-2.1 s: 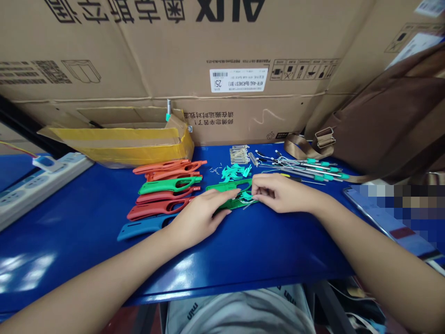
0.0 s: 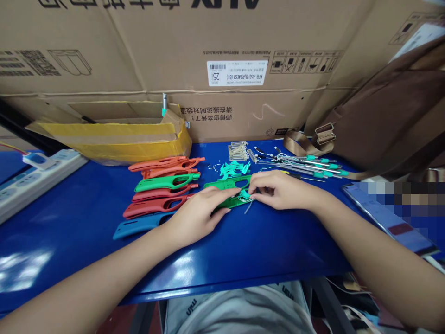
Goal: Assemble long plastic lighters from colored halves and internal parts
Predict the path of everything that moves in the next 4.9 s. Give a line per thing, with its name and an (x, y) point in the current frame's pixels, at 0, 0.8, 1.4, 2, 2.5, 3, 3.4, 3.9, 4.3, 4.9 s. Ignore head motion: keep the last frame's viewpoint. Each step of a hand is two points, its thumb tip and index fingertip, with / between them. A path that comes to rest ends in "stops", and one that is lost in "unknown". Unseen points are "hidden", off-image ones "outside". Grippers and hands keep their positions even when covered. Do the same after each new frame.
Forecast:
teal plastic trigger: (245, 195) (246, 194) (246, 196) (243, 199) (243, 199) (242, 200) stops
right hand: (253, 197)/(252, 200) (254, 194)/(253, 197) (256, 196)/(255, 201) (249, 200)/(251, 207) (247, 202)/(246, 200) (246, 203)/(244, 199) (244, 201)/(248, 195) (244, 205)/(244, 195) (245, 197)/(243, 193) (257, 199)/(254, 204)

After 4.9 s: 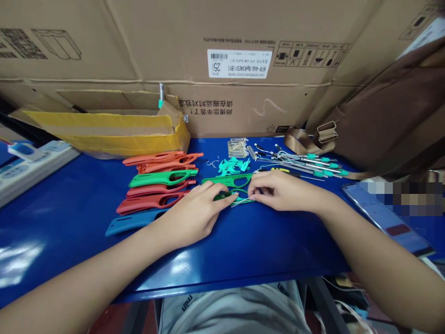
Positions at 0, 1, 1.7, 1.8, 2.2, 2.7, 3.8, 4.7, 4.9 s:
left hand: (221, 207)/(240, 197) (219, 209)/(240, 198) (219, 207)/(237, 196) (219, 207)/(236, 197) (220, 207)/(236, 200) (219, 206)/(236, 195) (221, 205)/(237, 195) (229, 206)/(232, 199) (231, 204)/(232, 199)
right hand: (256, 198)/(253, 202) (244, 206)/(239, 203) (247, 201)/(246, 195) (248, 201)/(245, 198) (251, 201)/(246, 200) (255, 202)/(258, 197) stops

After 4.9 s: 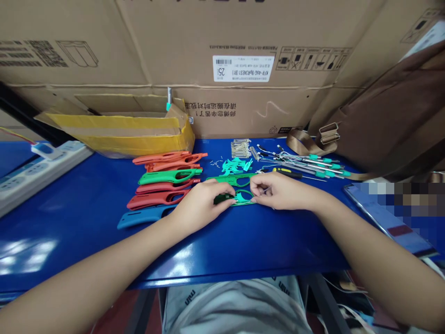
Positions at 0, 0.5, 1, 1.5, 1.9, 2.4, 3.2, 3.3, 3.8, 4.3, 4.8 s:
metal nozzle tube with teal tip and wires: hidden hidden hidden hidden hidden hidden (281, 198) (281, 198) (281, 198) (265, 201) hidden
small clear and metal valve part: hidden hidden hidden hidden hidden hidden (262, 175) (261, 174) (236, 185) (229, 180) (232, 193)
left hand: (233, 202)/(235, 197) (235, 205)/(236, 199) (234, 205)/(234, 198) (228, 199)/(234, 193) (218, 183)/(223, 175) (219, 187)/(226, 180) (231, 203)/(229, 199) (232, 203)/(231, 199) (238, 196)/(243, 194) (231, 187)/(233, 184) (231, 189)/(226, 206)
right hand: (253, 201)/(261, 197) (252, 203)/(261, 198) (251, 202)/(261, 198) (253, 202)/(261, 196) (254, 201)/(248, 191) (260, 200)/(255, 200) (266, 177)/(270, 177) (265, 176)/(267, 177) (232, 200)/(234, 196) (246, 208)/(243, 211) (239, 199)/(242, 199)

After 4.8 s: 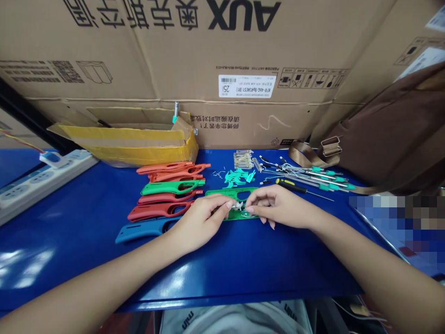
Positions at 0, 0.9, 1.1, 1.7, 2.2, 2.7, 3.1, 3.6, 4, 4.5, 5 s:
left hand: (235, 203)/(230, 220) (236, 207)/(240, 217) (236, 208)/(240, 217) (237, 209)/(241, 218) (237, 211)/(244, 218) (237, 209)/(245, 210) (236, 209)/(243, 209) (237, 208)/(243, 208) (237, 209)/(245, 209) (239, 208)/(246, 210) (237, 206)/(239, 219)
right hand: (243, 213)/(246, 212) (243, 215)/(245, 216) (243, 214)/(244, 217) (243, 216)/(244, 218) (243, 215)/(244, 219) (241, 206)/(248, 218) (241, 205)/(244, 213) (243, 207)/(246, 210) (242, 210)/(247, 211) (240, 203)/(246, 213) (242, 207)/(244, 209)

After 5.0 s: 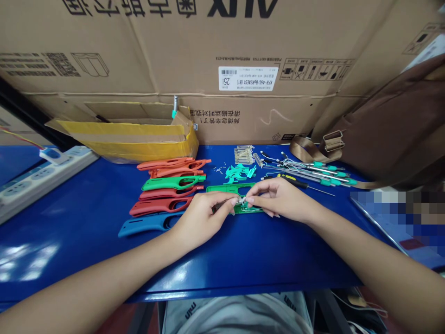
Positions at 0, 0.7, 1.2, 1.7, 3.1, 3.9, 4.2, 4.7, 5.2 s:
teal plastic trigger: hidden hidden (245, 205) (246, 205) hidden (256, 207) stops
metal nozzle tube with teal tip and wires: hidden (309, 204) (309, 204) hidden (318, 206) (282, 210) hidden hidden hidden
small clear and metal valve part: (239, 200) (236, 201) (236, 208) (236, 206) (240, 210) hidden hidden hidden hidden
left hand: (238, 200)/(239, 213) (234, 201)/(238, 210) (231, 207)/(233, 211) (234, 205)/(235, 206) (234, 212)/(240, 213) (238, 219)/(253, 211) (236, 219)/(254, 212) (234, 219)/(254, 216) (230, 218)/(251, 214)
right hand: (243, 202)/(245, 204) (244, 201)/(245, 204) (247, 213)/(239, 202) (250, 212)/(244, 204) (247, 205)/(248, 204) (265, 206)/(268, 205) (264, 211)/(262, 212) (257, 212)/(259, 214) (269, 210)/(267, 213)

